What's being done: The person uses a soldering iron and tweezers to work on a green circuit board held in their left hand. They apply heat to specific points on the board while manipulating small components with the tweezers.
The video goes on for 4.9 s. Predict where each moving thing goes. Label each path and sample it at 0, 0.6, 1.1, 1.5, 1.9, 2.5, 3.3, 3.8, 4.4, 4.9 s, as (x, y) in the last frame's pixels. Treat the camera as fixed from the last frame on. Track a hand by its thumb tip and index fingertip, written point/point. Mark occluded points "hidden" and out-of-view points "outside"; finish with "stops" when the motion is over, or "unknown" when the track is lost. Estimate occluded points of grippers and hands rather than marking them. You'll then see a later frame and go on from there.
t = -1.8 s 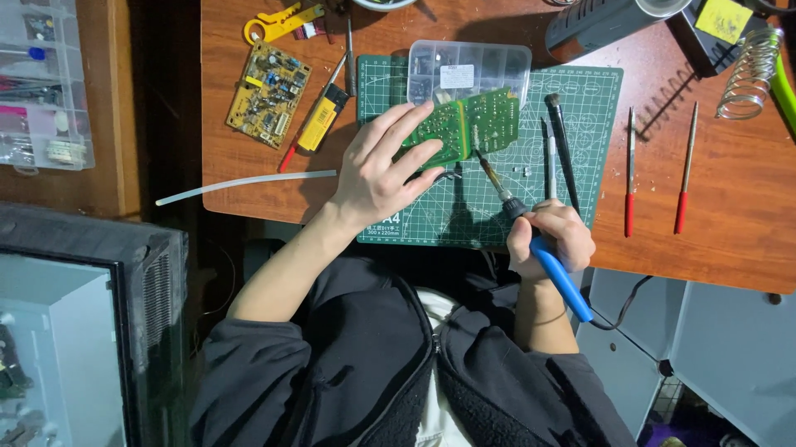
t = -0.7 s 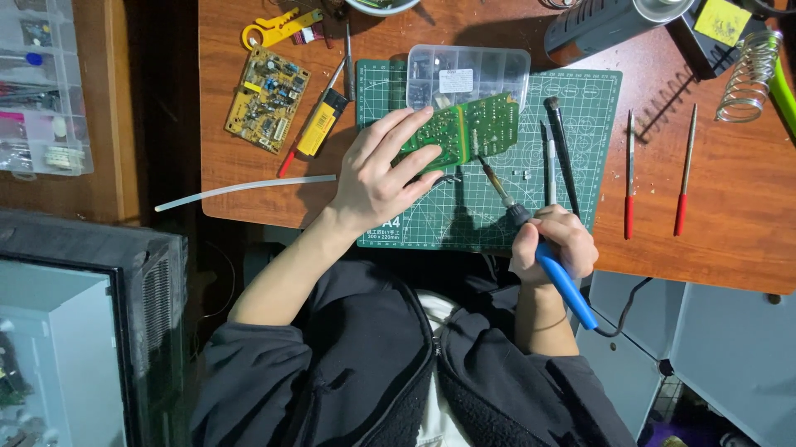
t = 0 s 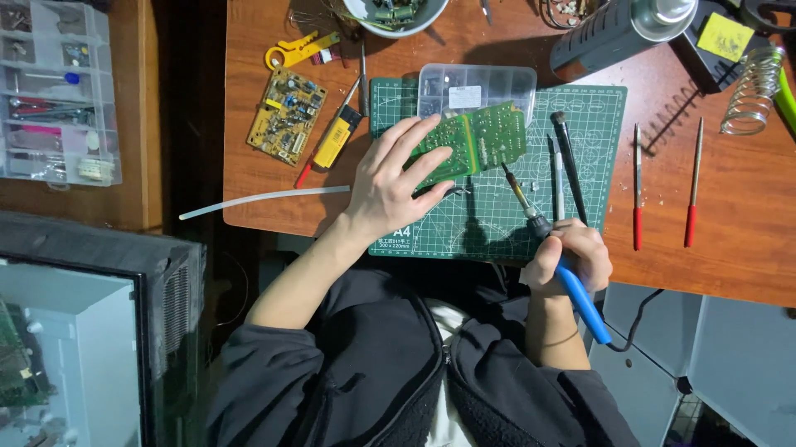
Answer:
blue-handled soldering iron: (557, 257) (576, 247) (575, 245) (576, 260) (579, 259) (564, 255) (553, 258) stops
left hand: (454, 175)/(449, 151) (450, 180)/(448, 153) (445, 180)/(450, 154) (446, 182)/(448, 133) (449, 182)/(446, 133) (443, 176)/(446, 137) (436, 175)/(451, 136) stops
right hand: (555, 236)/(557, 238) (583, 218)/(578, 231) (574, 218)/(570, 229) (587, 233)/(579, 237) (594, 237)/(586, 232) (555, 230)/(565, 235) (546, 232)/(547, 242) stops

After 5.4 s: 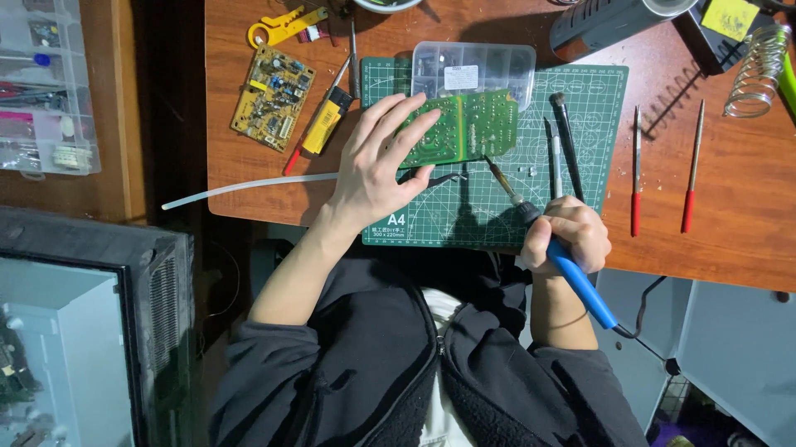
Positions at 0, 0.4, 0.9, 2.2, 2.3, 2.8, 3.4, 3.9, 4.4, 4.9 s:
blue-handled soldering iron: (549, 243) (550, 241) (557, 238) (563, 239) (562, 239) (562, 236) (555, 235) (555, 238) (554, 236) (596, 237)
right hand: (541, 217)/(540, 226) (545, 216)/(545, 223) (555, 216)/(554, 223) (557, 211)/(557, 221) (555, 210)/(555, 221) (555, 207)/(554, 218) (543, 208)/(547, 218) (541, 210)/(543, 219) (544, 210)/(549, 218) (603, 216)/(604, 222)

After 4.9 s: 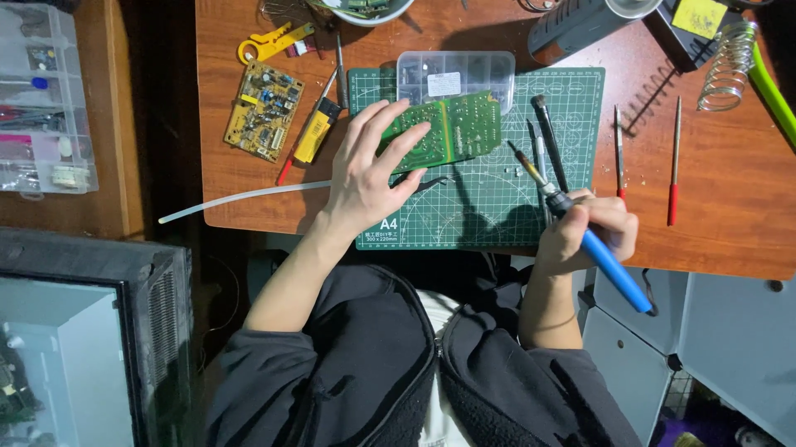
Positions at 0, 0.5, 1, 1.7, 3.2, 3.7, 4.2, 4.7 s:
blue-handled soldering iron: (581, 231) (591, 243) (587, 246) (589, 246) (586, 247) (568, 232) stops
black curved tweezers: (422, 186) (422, 186) (411, 188) hidden (435, 172) (435, 164) stops
left hand: (421, 163)/(429, 126) (438, 200)/(438, 184) (414, 194)/(408, 187) (462, 212)/(488, 203) (425, 181)/(435, 175) (421, 174)/(432, 163) (414, 173)/(431, 160) (411, 172)/(433, 157)
right hand: (586, 209)/(588, 216) (597, 219)/(591, 230) (593, 221)/(587, 230) (596, 220)/(587, 230) (597, 222)/(589, 231) (576, 210)/(569, 218) (576, 209)/(568, 217) (570, 205)/(566, 214)

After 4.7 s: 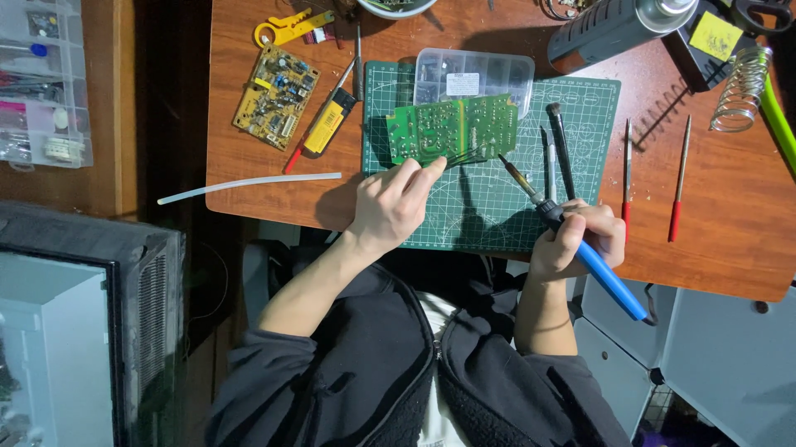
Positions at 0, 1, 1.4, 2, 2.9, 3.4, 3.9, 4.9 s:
blue-handled soldering iron: (572, 240) (554, 233) (554, 233) (560, 234) (567, 237) (565, 238) (566, 237) (559, 233)
black curved tweezers: (450, 161) (451, 163) (451, 162) (449, 162) (438, 180) (444, 168) stops
left hand: (425, 171)/(448, 158) (422, 172)/(448, 160) (423, 172)/(448, 161) (421, 172)/(449, 159) (430, 183)/(443, 175) (426, 177)/(446, 166) stops
right hand: (581, 216)/(575, 225) (551, 207)/(552, 217) (551, 205)/(551, 215) (559, 207)/(558, 216) (569, 212)/(567, 221) (569, 213)/(566, 220) (571, 215)/(567, 223) (560, 205)/(559, 217)

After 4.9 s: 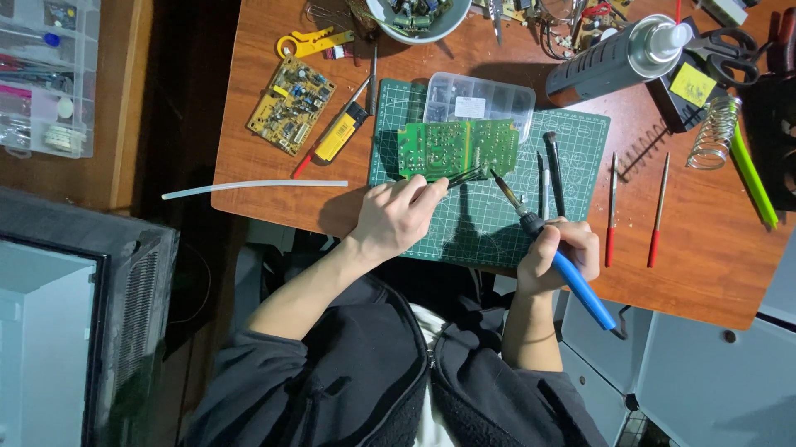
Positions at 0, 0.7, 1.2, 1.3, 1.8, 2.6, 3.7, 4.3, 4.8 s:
black curved tweezers: (450, 181) (449, 180) (450, 178) (450, 179) (445, 180) (436, 214) stops
left hand: (431, 187)/(450, 179) (431, 186)/(449, 179) (434, 188)/(449, 179) (434, 188)/(449, 180) (432, 188)/(444, 180) (451, 189)/(465, 145) (452, 170)/(471, 147) (449, 174)/(466, 139) (450, 176)/(466, 139)
right hand: (554, 225)/(552, 237) (551, 220)/(549, 232) (550, 220)/(549, 233) (553, 223)/(551, 235) (550, 221)/(549, 232) (558, 228)/(557, 235) (552, 220)/(550, 230) (550, 220)/(548, 229) (538, 224)/(536, 234)

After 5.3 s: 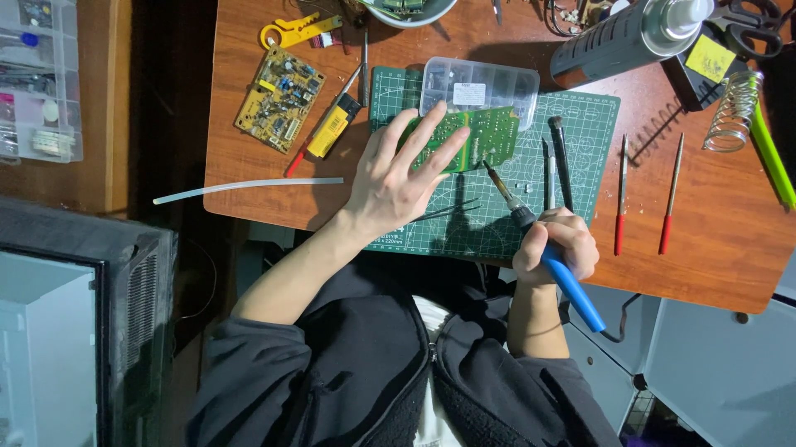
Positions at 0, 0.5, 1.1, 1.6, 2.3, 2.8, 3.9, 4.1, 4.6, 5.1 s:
blue-handled soldering iron: (544, 248) (548, 246) (550, 244) (552, 242) (554, 242) (568, 244) (562, 235) stops
right hand: (538, 225)/(537, 231) (547, 222)/(544, 227) (550, 219)/(548, 226) (552, 216)/(552, 224) (554, 216)/(552, 226) (568, 235)/(560, 224) (556, 205)/(557, 212) (556, 206)/(556, 215) (556, 206)/(555, 216) (564, 211)/(560, 220)

